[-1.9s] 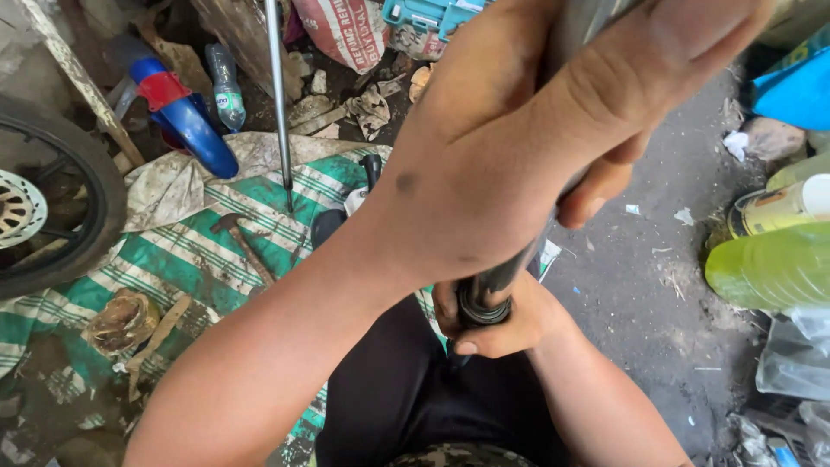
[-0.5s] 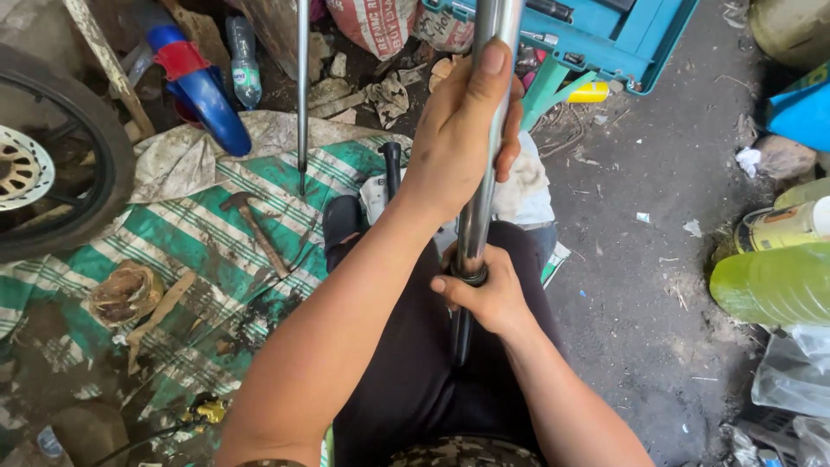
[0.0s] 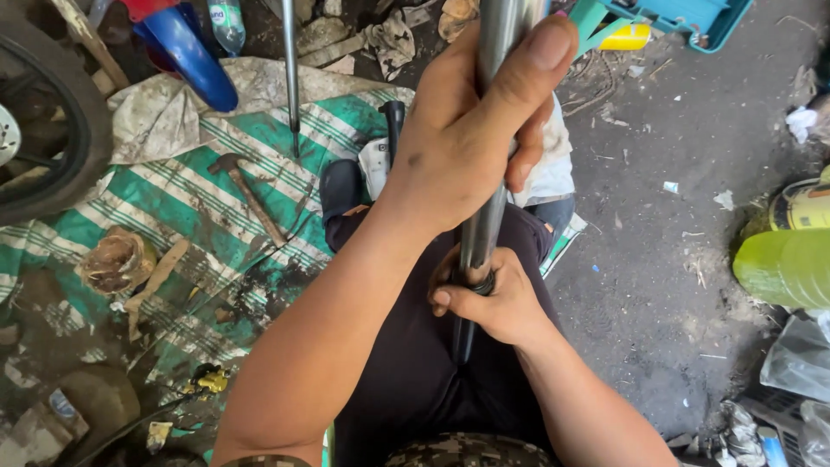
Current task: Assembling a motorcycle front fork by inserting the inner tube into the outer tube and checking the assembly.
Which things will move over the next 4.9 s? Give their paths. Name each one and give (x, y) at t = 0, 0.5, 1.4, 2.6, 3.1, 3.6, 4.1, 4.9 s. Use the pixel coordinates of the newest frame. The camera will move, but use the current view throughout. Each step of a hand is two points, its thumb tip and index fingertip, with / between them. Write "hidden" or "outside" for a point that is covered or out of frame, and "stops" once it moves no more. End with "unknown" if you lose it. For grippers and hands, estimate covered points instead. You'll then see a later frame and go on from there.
chrome fork inner tube: (484, 221) (483, 155) (465, 247) (461, 255) (439, 220) (428, 179) (428, 185) (421, 156)
black rubber seal ring: (475, 283) (474, 198) (463, 295) (459, 306) (447, 298) (440, 283) (443, 288) (435, 229)
left hand: (557, 48)/(549, 79) (514, 70)/(492, 141) (464, 135)/(495, 147) (464, 154)/(480, 177) (434, 145)/(458, 173) (445, 147)/(448, 170) (422, 57)/(429, 88) (426, 60)/(429, 80)
right hand: (432, 292)/(437, 293) (422, 206)/(433, 205) (430, 308)/(446, 303) (431, 313)/(442, 315) (416, 307)/(430, 308) (405, 297)/(414, 292) (418, 294)/(435, 295) (406, 240)/(416, 234)

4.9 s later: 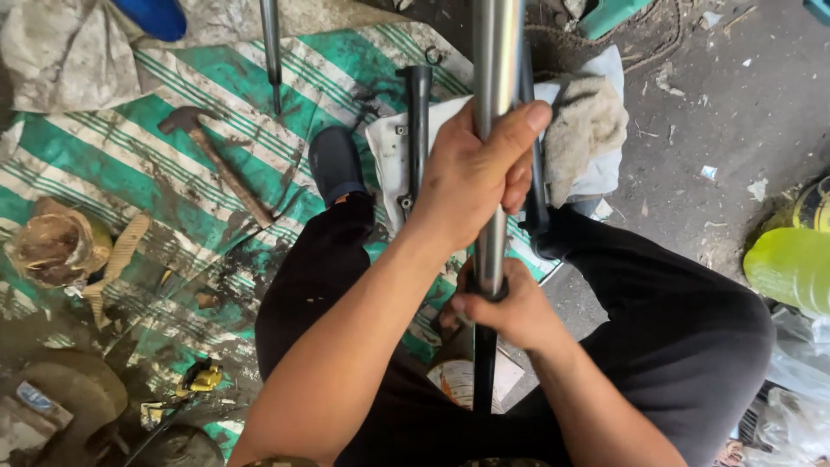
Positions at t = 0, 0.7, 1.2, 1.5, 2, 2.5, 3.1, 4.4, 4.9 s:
chrome fork inner tube: (492, 221) (490, 172) (515, 174) (515, 168) (532, 153) (513, 159) (540, 154) (542, 147) (537, 148)
black rubber seal ring: (488, 291) (488, 223) (505, 218) (504, 220) (521, 192) (511, 178) (525, 190) (527, 203) (520, 214)
left hand: (545, 119)/(527, 128) outside outside/(555, 33) outside/(569, 2) outside/(579, 21) (536, 9)/(543, 47) outside/(588, 28) outside/(597, 31) outside/(587, 33)
right hand: (452, 304)/(462, 292) (522, 266)/(451, 212) (467, 225)/(480, 217) (462, 225)/(480, 230) (480, 202)/(480, 192) (579, 147)/(539, 154) (521, 201)/(488, 186) (528, 212)/(499, 213) (516, 224)/(491, 228)

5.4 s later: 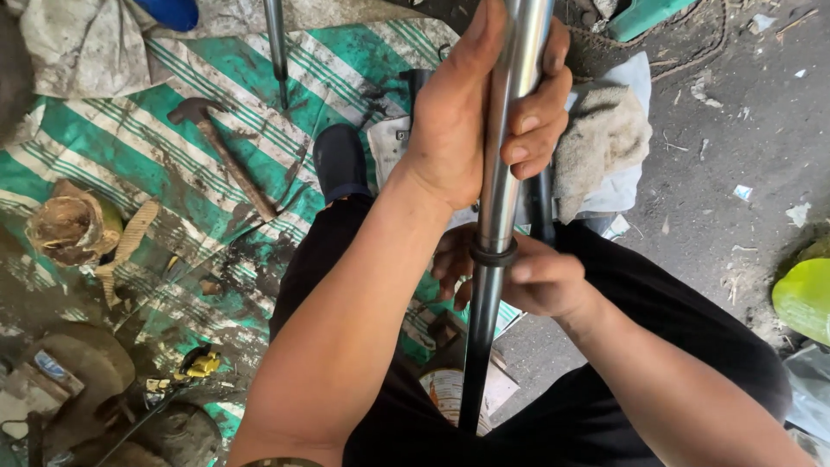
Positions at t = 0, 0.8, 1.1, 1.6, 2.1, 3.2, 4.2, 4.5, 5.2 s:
chrome fork inner tube: (498, 201) (499, 198) (518, 176) (489, 173) (508, 205) (503, 194) (491, 205) (490, 208) (479, 213)
black rubber seal ring: (493, 253) (492, 247) (516, 199) (486, 193) (504, 178) (489, 260) (483, 259) (483, 250) (482, 185)
left hand: (491, 13)/(557, 72) (578, 51)/(559, 60) (601, 74)/(555, 75) (552, 51)/(520, 83) (586, 52)/(587, 54) (563, 33)/(549, 70) (557, 55)/(533, 76) (559, 74)/(519, 87) (520, 40)/(518, 81)
right hand: (516, 276)/(442, 256) (446, 255)/(462, 263) (467, 210)/(473, 193) (593, 132)/(532, 146) (492, 188)/(467, 188) (510, 264)/(453, 254) (449, 268)/(450, 277) (447, 258)/(446, 267) (605, 120)/(514, 151)

